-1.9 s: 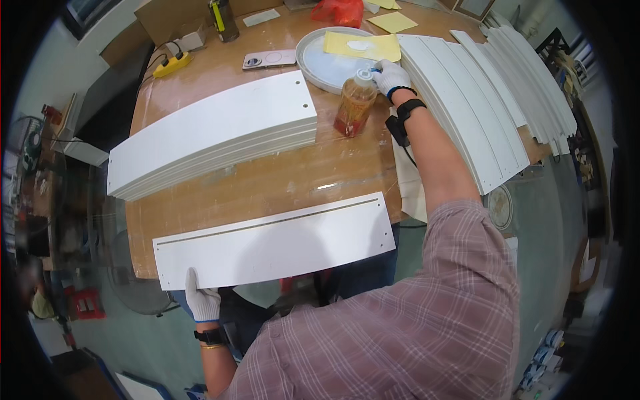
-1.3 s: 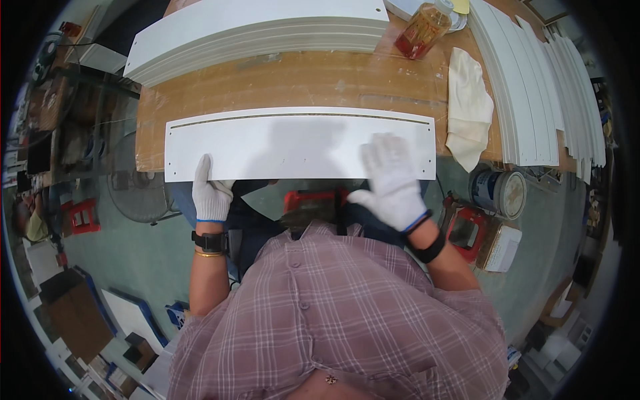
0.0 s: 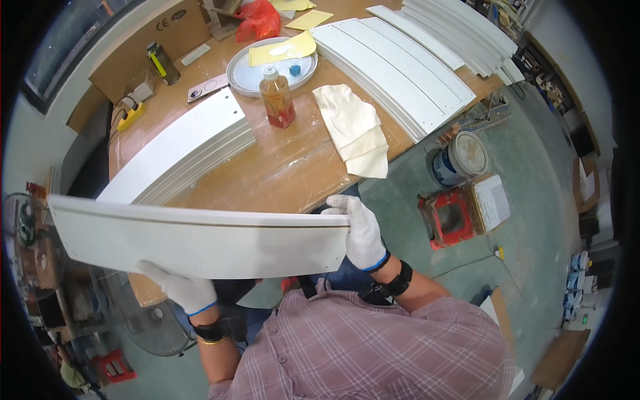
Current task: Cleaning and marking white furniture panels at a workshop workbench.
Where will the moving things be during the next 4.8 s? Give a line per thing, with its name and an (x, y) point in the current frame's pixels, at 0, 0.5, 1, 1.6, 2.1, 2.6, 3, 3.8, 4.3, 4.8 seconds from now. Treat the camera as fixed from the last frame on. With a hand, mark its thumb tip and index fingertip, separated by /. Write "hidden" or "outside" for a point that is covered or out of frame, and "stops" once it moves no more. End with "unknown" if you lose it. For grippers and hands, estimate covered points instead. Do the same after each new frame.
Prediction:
white grooved panel: (200, 240) (301, 81) (437, 59) (426, 51) (423, 52) (420, 58) (419, 58) (415, 51) stops
white grooved panel: (170, 145) (170, 145) (170, 145) (170, 145) (170, 145) (170, 145) (170, 145) (171, 154) (168, 157) (195, 203)
left hand: (184, 251)/(139, 253) (335, 138)/(330, 127) (304, 227)/(309, 224) (269, 238)/(274, 239) (269, 240)/(273, 239) (267, 248)/(272, 248) (263, 253)/(267, 253) (107, 228)/(102, 243) (110, 225)/(104, 227) (135, 280)/(129, 276)
right hand: (350, 199)/(331, 202) (396, 203)/(381, 183) (480, 117)/(476, 111) (469, 81)/(466, 79) (466, 83)/(464, 81) (460, 94)/(461, 103) (458, 98)/(468, 107) (264, 131)/(270, 114) (251, 108)/(259, 104) (285, 159)/(288, 151)

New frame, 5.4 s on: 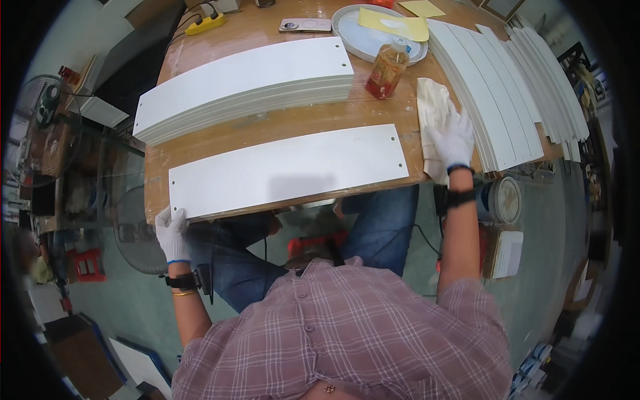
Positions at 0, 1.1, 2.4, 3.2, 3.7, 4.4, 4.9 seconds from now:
cream wiping cloth: (434, 125) (268, 179) (405, 158) (425, 153) (439, 152) (443, 157) (412, 179)
plastic bottle of amber liquid: (388, 69) (388, 69) (388, 69) (385, 65) (405, 98) (410, 85) (399, 72)
left hand: (179, 212)/(172, 206) (205, 221)/(187, 200) (206, 192)/(195, 162) (399, 78)/(374, 51) (411, 112)/(418, 86) (413, 101)/(411, 66) (381, 116)/(365, 83)
right hand: (433, 124)/(450, 107) (278, 206)/(272, 184) (418, 161)/(413, 142) (422, 134)/(428, 122) (451, 119)/(436, 110) (459, 122)/(441, 110) (411, 141)/(407, 134)

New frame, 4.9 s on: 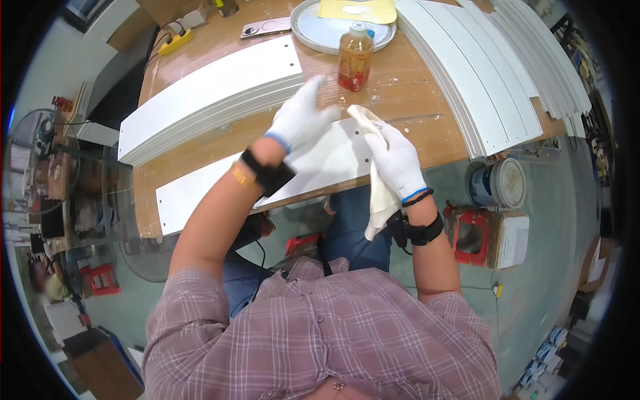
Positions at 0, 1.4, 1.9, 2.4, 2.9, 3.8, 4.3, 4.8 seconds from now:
white grooved panel: (270, 172) (260, 181) (263, 180) (259, 180) (248, 180) (241, 185) (243, 177) (243, 177)
cream wiping cloth: (378, 175) (321, 150) (293, 163) (386, 174) (363, 161) (185, 199) (340, 176) (186, 222)
left hand: (337, 112)/(319, 79) (286, 206)/(267, 165) (284, 204)/(265, 162) (285, 205)/(263, 163) (211, 196)/(192, 178) (172, 211)/(168, 209) (165, 204)/(164, 198) (169, 195)/(165, 197)
right hand: (372, 134)/(370, 126) (313, 143)/(316, 136) (280, 157)/(280, 152) (372, 164)/(380, 148) (366, 142)/(373, 124) (172, 204)/(171, 198) (334, 165)/(337, 148) (178, 231)/(177, 225)

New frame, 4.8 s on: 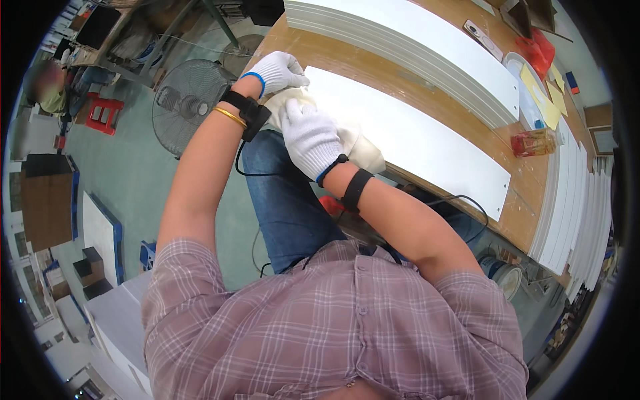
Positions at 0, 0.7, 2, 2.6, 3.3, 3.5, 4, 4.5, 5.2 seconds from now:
white grooved panel: (405, 135) (397, 133) (406, 145) (408, 145) (411, 146) (412, 147) (402, 140) (405, 136) (399, 140)
cream wiping cloth: (325, 128) (433, 168) (501, 239) (504, 243) (522, 234) (538, 213) (527, 201) stops
left hand: (304, 81)/(295, 79) (290, 116)/(290, 109) (276, 109)/(274, 96) (274, 110)/(272, 97) (272, 110)/(270, 97) (276, 111)/(270, 98) (279, 118)/(277, 105) (258, 119)/(279, 119) (271, 121)/(276, 119)
right hand: (293, 125)/(295, 118) (436, 150)/(443, 137) (470, 224)/(482, 211) (473, 226)/(485, 216) (523, 210)/(528, 206) (531, 187)/(536, 185) (460, 166)/(481, 151) (319, 130)/(328, 97) (435, 195)/(447, 165)

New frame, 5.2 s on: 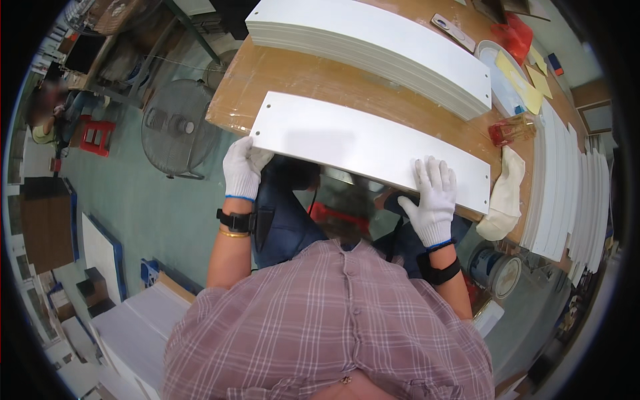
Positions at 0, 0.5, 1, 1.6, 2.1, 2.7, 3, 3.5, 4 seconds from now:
white grooved panel: (370, 145) (372, 125) (349, 142) (365, 152) stops
cream wiping cloth: (504, 195) (504, 195) (504, 195) (508, 189) (469, 179) (420, 153) (445, 162) (454, 176) (503, 205)
left hand: (245, 138)/(250, 135) (248, 128)/(247, 126) (251, 136)/(252, 132) (233, 133)/(243, 129) (236, 132)/(243, 128) stops
right hand: (410, 195)/(419, 165) (437, 149)/(439, 137) (453, 140)/(457, 123) (511, 183)/(522, 167) (460, 172)/(471, 160) (417, 152)/(419, 140) (437, 153)/(442, 148) (469, 168)/(474, 147) (429, 126)/(427, 110)

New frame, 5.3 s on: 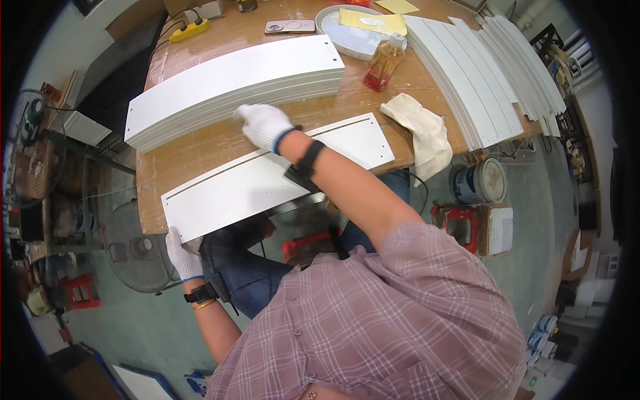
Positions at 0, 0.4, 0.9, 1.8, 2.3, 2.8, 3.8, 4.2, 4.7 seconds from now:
thin metal scraper blade: (238, 113) (372, 115) (367, 112) (275, 141) (337, 125) (333, 124) (335, 123) (235, 155) (273, 142)
right hand: (251, 124)/(248, 118) (375, 123)/(376, 114) (368, 121)/(366, 114) (287, 150)/(283, 141) (344, 133)/(344, 124) (343, 132)/(341, 124) (341, 133)/(339, 124) (247, 160)/(243, 155) (287, 149)/(283, 142)

